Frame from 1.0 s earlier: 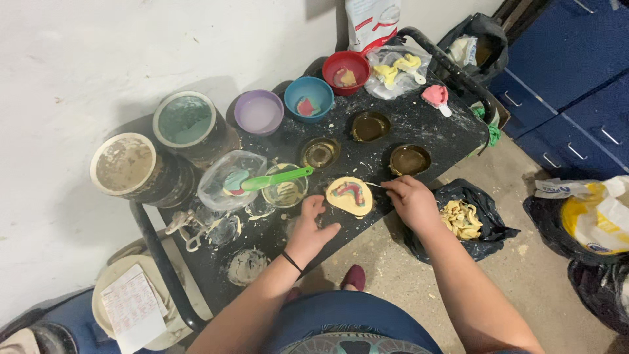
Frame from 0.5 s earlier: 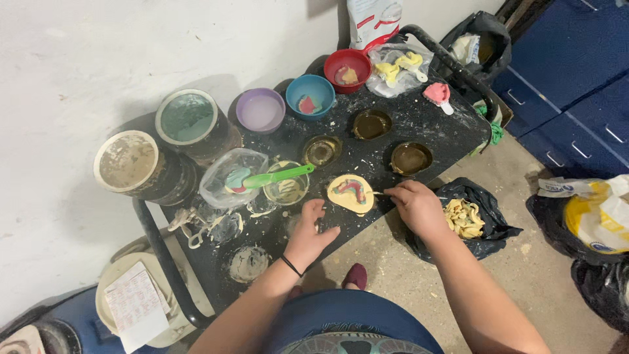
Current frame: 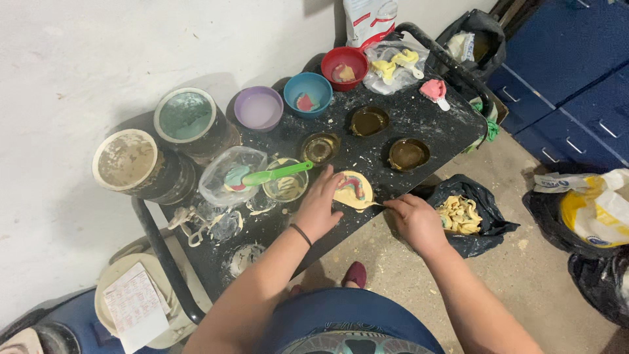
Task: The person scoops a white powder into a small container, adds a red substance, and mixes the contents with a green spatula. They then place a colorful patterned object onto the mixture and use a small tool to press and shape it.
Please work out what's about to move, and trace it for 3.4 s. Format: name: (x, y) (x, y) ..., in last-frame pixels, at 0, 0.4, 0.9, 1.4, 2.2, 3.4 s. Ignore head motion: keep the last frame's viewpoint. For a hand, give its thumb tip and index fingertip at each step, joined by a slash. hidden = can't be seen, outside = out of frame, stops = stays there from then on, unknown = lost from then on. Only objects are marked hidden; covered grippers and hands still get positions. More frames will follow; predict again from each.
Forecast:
small metal sculpting tool: (382, 205) (377, 212) (379, 198) (373, 204) (360, 199) (374, 160)
left hand: (340, 214)/(341, 174) (339, 207)/(341, 170) (334, 218)/(327, 182) (337, 250)/(333, 218) (318, 226)/(315, 205) (361, 225)/(319, 188)
right hand: (394, 212)/(387, 206) (385, 222)/(379, 215) (390, 205)/(384, 200) (385, 210)/(379, 205) (367, 206)/(361, 199) (377, 165)/(370, 177)

